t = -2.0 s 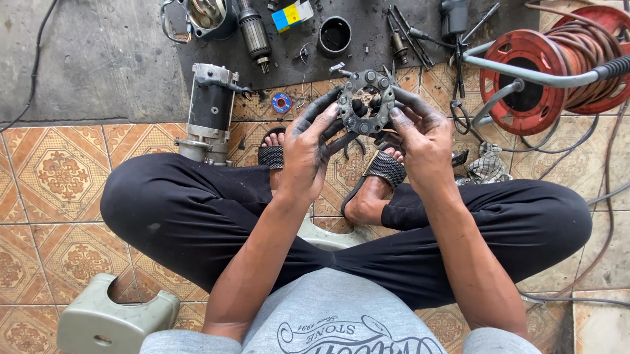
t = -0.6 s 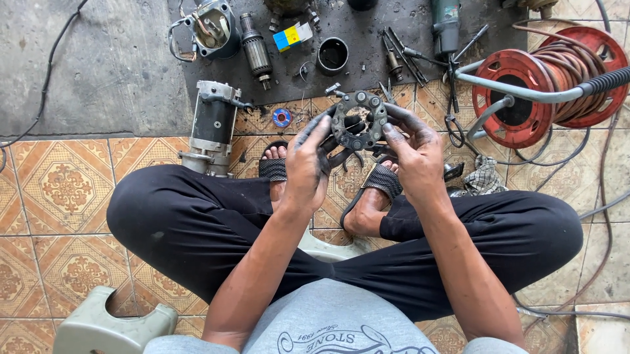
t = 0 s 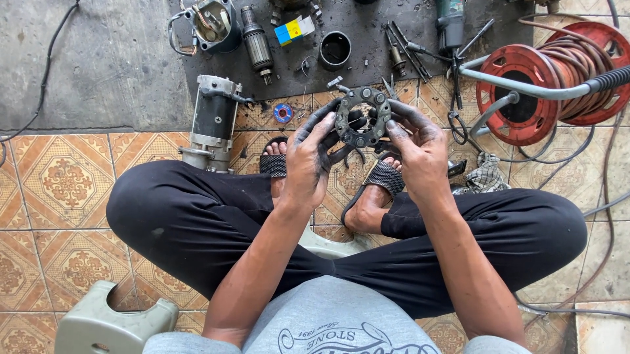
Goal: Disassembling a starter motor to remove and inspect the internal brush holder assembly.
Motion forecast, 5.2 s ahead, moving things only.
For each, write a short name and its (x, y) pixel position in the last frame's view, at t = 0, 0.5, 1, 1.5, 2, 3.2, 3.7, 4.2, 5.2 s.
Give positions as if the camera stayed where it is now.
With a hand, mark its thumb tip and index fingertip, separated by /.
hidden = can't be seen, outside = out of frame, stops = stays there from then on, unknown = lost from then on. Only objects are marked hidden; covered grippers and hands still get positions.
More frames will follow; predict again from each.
ring-shaped metal brush holder assembly: (362, 116) (364, 116) (371, 110) (363, 121) (356, 119) (356, 120) (363, 125) (376, 118) (368, 128)
left hand: (334, 116)/(337, 101) (341, 118)/(339, 99) (356, 134)/(343, 100) (368, 147)/(344, 101) (359, 143)/(336, 103) (362, 141)/(337, 98) (354, 136)/(335, 95) (339, 122)/(343, 102) (337, 122)/(337, 102)
right hand: (391, 121)/(387, 101) (392, 121)/(387, 101) (395, 117)/(389, 95) (385, 124)/(372, 102) (369, 137)/(377, 120) (378, 139)/(385, 114) (382, 140)/(392, 115) (408, 130)/(411, 103) (399, 137)/(399, 109)

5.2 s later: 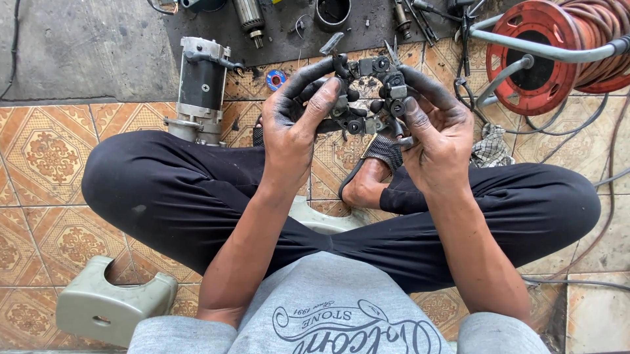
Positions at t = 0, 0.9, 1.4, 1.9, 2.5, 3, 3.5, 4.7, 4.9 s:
ring-shaped metal brush holder assembly: (369, 93) (365, 94) (361, 95) (329, 101) (328, 107) (319, 111) (317, 117) (319, 114) (320, 113)
left hand: (334, 85)/(335, 62) (330, 80)/(335, 57) (327, 80)/(330, 55) (316, 108)/(294, 67) (324, 107)/(284, 80) (270, 77)/(318, 83) (266, 86)/(316, 85) (267, 78)/(301, 65) (271, 73)/(310, 59)
right hand: (404, 104)/(405, 71) (399, 107)/(404, 75) (392, 109)/(399, 78) (365, 120)/(366, 103) (332, 152)/(337, 145) (340, 158)/(343, 157) (334, 165)/(344, 165) (339, 161)/(340, 166) (339, 162)/(342, 168)

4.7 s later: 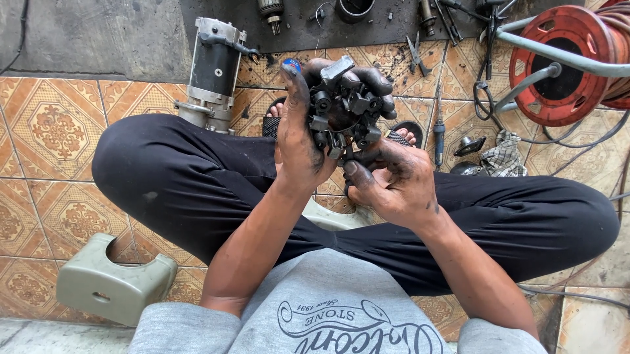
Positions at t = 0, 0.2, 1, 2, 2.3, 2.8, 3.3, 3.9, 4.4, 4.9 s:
ring-shaped metal brush holder assembly: (344, 113) (344, 112) (346, 94) (371, 108) (354, 113) (349, 123) (347, 124) (348, 128) (351, 119) (373, 137)
left hand: (294, 71)/(329, 60) (298, 67)/(341, 54) (300, 66)/(340, 60) (347, 68)/(361, 61) (323, 91)/(338, 81) (331, 116)/(306, 78) (310, 88)/(339, 61) (308, 90)/(334, 70) (318, 96)/(326, 70) (340, 75)/(386, 99)
right hand: (359, 162)/(359, 168) (358, 163)/(360, 170) (344, 170)/(371, 139) (383, 129)/(390, 119) (357, 169)/(365, 175) (345, 172)/(353, 182) (346, 174)/(343, 184) (354, 180)/(343, 186) (356, 183)/(339, 188) (427, 126)/(455, 82)

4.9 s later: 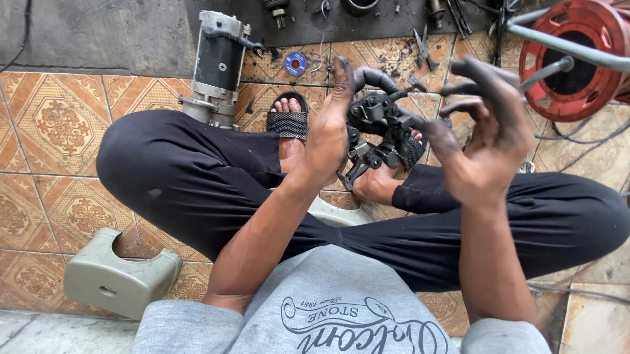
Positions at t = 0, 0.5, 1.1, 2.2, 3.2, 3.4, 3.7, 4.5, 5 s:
ring-shaped metal brush holder assembly: (379, 133) (387, 151) stops
left hand: (345, 69)/(393, 93) (359, 69)/(403, 110) (358, 70)/(400, 108) (364, 78)/(400, 110) (364, 76)/(398, 111) (366, 80)/(399, 110) (364, 80)/(398, 110) (365, 75)/(398, 109) (361, 80)/(399, 109)
right hand: (435, 121)/(464, 75) (419, 117)/(425, 110) (417, 112)/(422, 106) stops

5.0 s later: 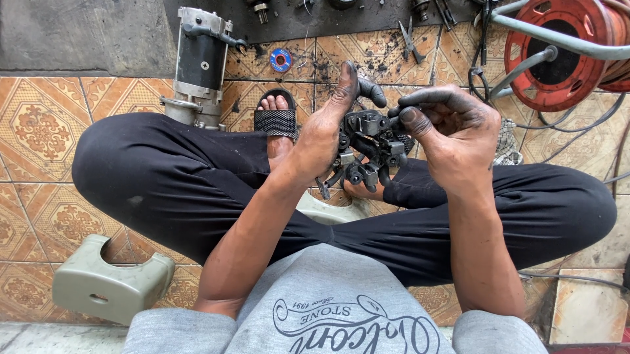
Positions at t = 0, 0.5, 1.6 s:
left hand: (344, 77)/(385, 106) (347, 74)/(384, 106) (360, 103)/(375, 85)

